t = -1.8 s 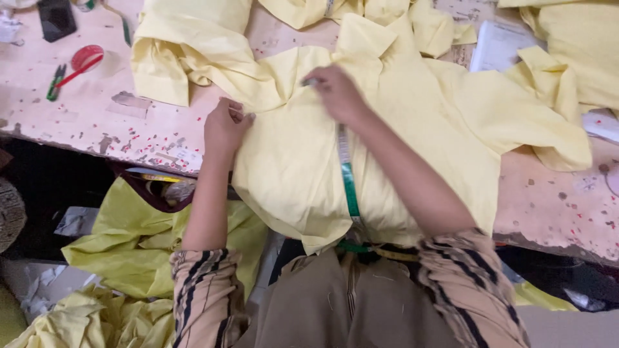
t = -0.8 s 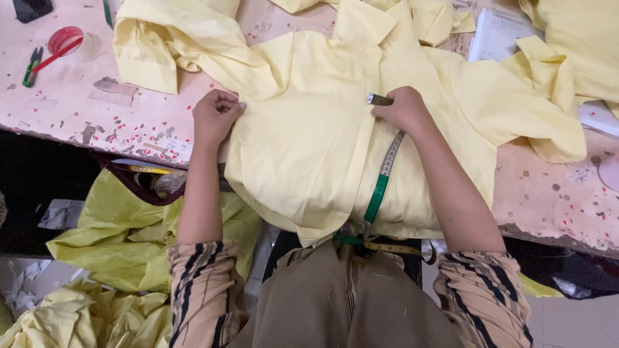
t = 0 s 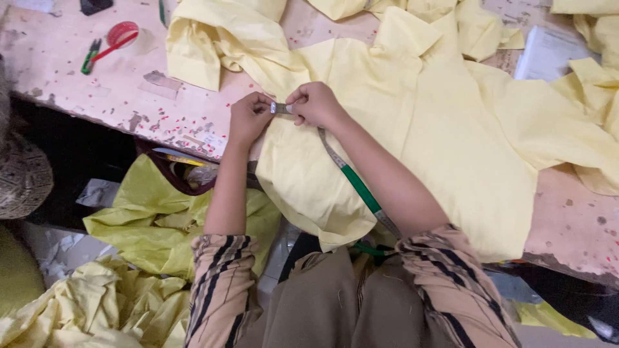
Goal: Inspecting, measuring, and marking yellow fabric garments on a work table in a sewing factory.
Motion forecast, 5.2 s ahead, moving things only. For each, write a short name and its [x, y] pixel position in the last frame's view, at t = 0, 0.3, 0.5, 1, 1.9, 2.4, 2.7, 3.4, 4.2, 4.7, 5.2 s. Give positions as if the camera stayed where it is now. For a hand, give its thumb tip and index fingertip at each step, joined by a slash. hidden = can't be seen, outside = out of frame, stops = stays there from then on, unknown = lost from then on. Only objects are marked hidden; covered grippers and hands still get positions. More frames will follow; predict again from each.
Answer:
multicolored measuring tape: [360, 189] [356, 188] [356, 188] [361, 175] [357, 175] [435, 145] [461, 154] [463, 152] [453, 149] [471, 194] [442, 178]
left hand: [274, 108]/[273, 101] [277, 109]/[275, 102] [281, 109]/[277, 101] [267, 108]/[276, 103] [277, 109]/[276, 101] [283, 106]/[278, 100] [285, 107]/[281, 105] [286, 107]/[283, 103] [281, 103]/[278, 100] [415, 125]/[406, 128] [417, 194]/[418, 160]
right hand: [292, 110]/[290, 104] [296, 113]/[299, 105] [303, 117]/[302, 111] [318, 117]/[316, 109] [316, 120]/[310, 110] [474, 154]/[466, 128] [587, 193]/[599, 187] [577, 186]/[595, 184] [573, 187]/[588, 182] [411, 161]/[437, 101] [429, 91]/[434, 102]

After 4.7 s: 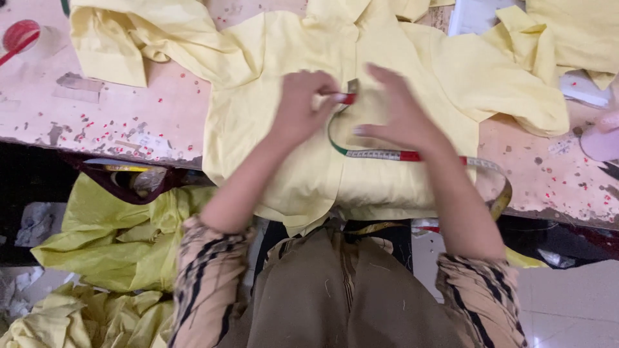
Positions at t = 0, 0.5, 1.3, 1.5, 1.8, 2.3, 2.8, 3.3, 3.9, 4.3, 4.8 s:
multicolored measuring tape: [406, 156] [388, 144] [366, 121] [361, 125] [360, 122] [480, 204] [490, 186] [490, 177] [358, 56] [339, 82] [337, 84]
left hand: [344, 93]/[336, 98] [363, 165]/[360, 130] [370, 182]/[358, 132] [373, 180]/[362, 132] [360, 138]/[350, 124] [364, 124]/[361, 90] [364, 122]/[359, 90] [363, 121]/[359, 88] [359, 125]/[351, 76] [223, 71]/[223, 65] [204, 85]/[200, 107]
right hand: [349, 132]/[366, 66] [362, 58]/[370, 68] [357, 56]/[356, 56] [358, 52]/[356, 56] [355, 52]/[359, 54] [503, 130]/[504, 134] [475, 116]/[487, 116] [472, 114]/[486, 114] [346, 68]/[341, 71] [340, 94]/[342, 73] [336, 93]/[340, 76]

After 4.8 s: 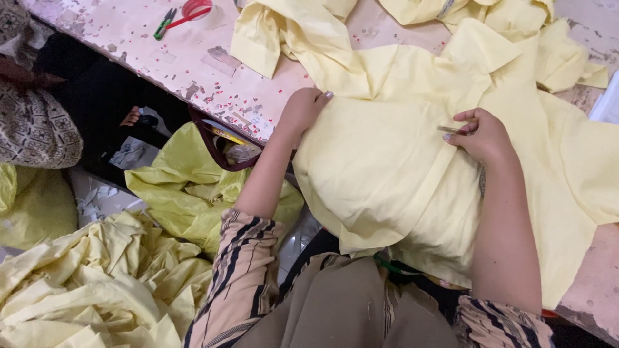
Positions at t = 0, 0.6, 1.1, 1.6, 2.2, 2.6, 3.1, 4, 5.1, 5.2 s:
multicolored measuring tape: [450, 130] [449, 130] [451, 130] [449, 130] [450, 130] [452, 129] [483, 190] [493, 277] [390, 186] [391, 188]
left hand: [329, 92]/[317, 109] [302, 143]/[289, 160] [326, 93]/[319, 102] [333, 110]/[311, 113] [335, 99]/[327, 90] [328, 99]/[326, 92] [330, 102]/[327, 96] [298, 154]/[296, 149] [321, 103]/[321, 94] [322, 102]/[323, 95]
right hand: [445, 138]/[455, 123] [447, 137]/[455, 121] [447, 140]/[456, 123] [447, 139]/[456, 123] [450, 141]/[458, 122] [451, 139]/[459, 120] [454, 156]/[461, 155] [440, 211]/[430, 200] [348, 112]/[349, 108] [349, 109]/[350, 105]

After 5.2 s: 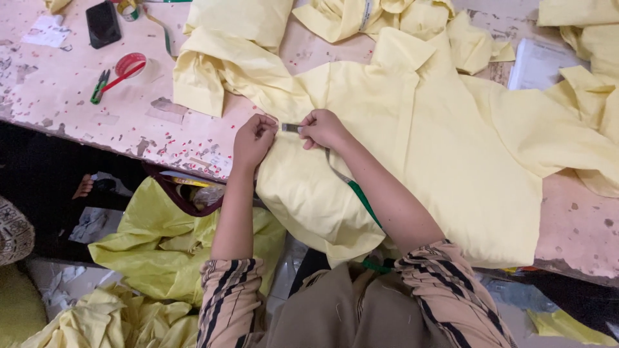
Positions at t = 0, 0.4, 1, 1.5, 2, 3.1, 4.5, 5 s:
multicolored measuring tape: [360, 195] [361, 199] [363, 199] [448, 166] [448, 166] [445, 176] [435, 143] [497, 151]
left hand: [275, 130]/[274, 124] [278, 133]/[275, 126] [286, 131]/[279, 124] [284, 132]/[282, 127] [287, 133]/[284, 128] [284, 134]/[281, 129] [296, 112]/[300, 109] [411, 202]/[421, 200]
right hand: [302, 131]/[302, 127] [290, 130]/[286, 127] [302, 136]/[305, 120] [582, 187]/[581, 166] [585, 199]/[600, 195] [609, 191]/[603, 198] [522, 172]/[504, 155] outside

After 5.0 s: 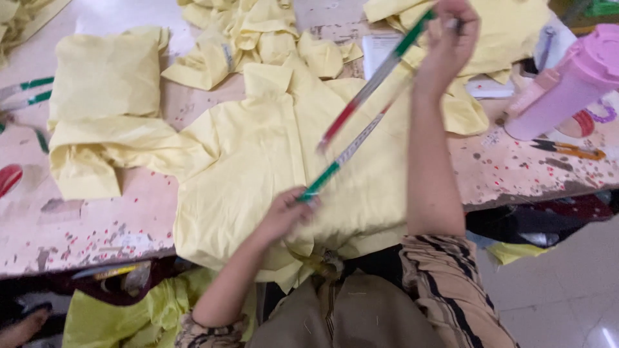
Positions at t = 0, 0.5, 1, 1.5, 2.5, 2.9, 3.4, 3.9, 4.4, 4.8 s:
yellow long-sleeved collared shirt: [295, 174] [295, 174] [295, 174] [295, 174] [290, 168] [286, 180] [308, 192] [309, 179] [316, 173] [310, 183]
multicolored measuring tape: [363, 135] [302, 154] [283, 134] [374, 36] [365, 30] stops
left hand: [311, 205]/[318, 201] [289, 119]/[294, 101] [255, 98]/[248, 92] [278, 135]/[277, 124] [292, 144]/[287, 124] [223, 135]/[224, 131] [190, 157]/[190, 150] [196, 138]/[198, 140] [209, 146]/[203, 137] [198, 159]/[202, 160]
right hand: [448, 17]/[451, 10] [317, 131]/[317, 137] [288, 145]/[272, 110] [347, 10]/[347, 20] [316, 67]/[317, 61] [320, 123]/[325, 123] [399, 87]/[397, 105] [403, 104]/[400, 104] [419, 96]/[421, 99] [420, 122]/[408, 122]

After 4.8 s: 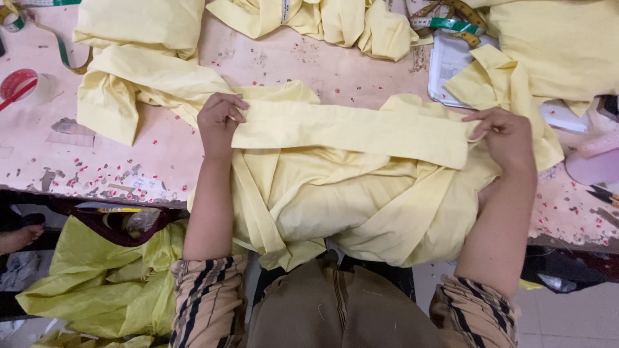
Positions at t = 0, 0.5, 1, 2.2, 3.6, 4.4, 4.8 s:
yellow long-sleeved collared shirt: [348, 174] [352, 186] [348, 189] [342, 203] [341, 188] [348, 209] [333, 206]
left hand: [236, 119]/[241, 122] [249, 141]/[260, 132] [322, 110]/[313, 111] [308, 108]/[305, 97] [317, 115]/[316, 107] [313, 136]/[309, 146] [279, 116]/[275, 127]
right hand: [484, 138]/[473, 134] [472, 149]/[482, 144] [380, 117]/[378, 112] [394, 146]/[421, 101] [407, 123]/[420, 94] [438, 133]/[443, 151] [411, 158]/[410, 167]

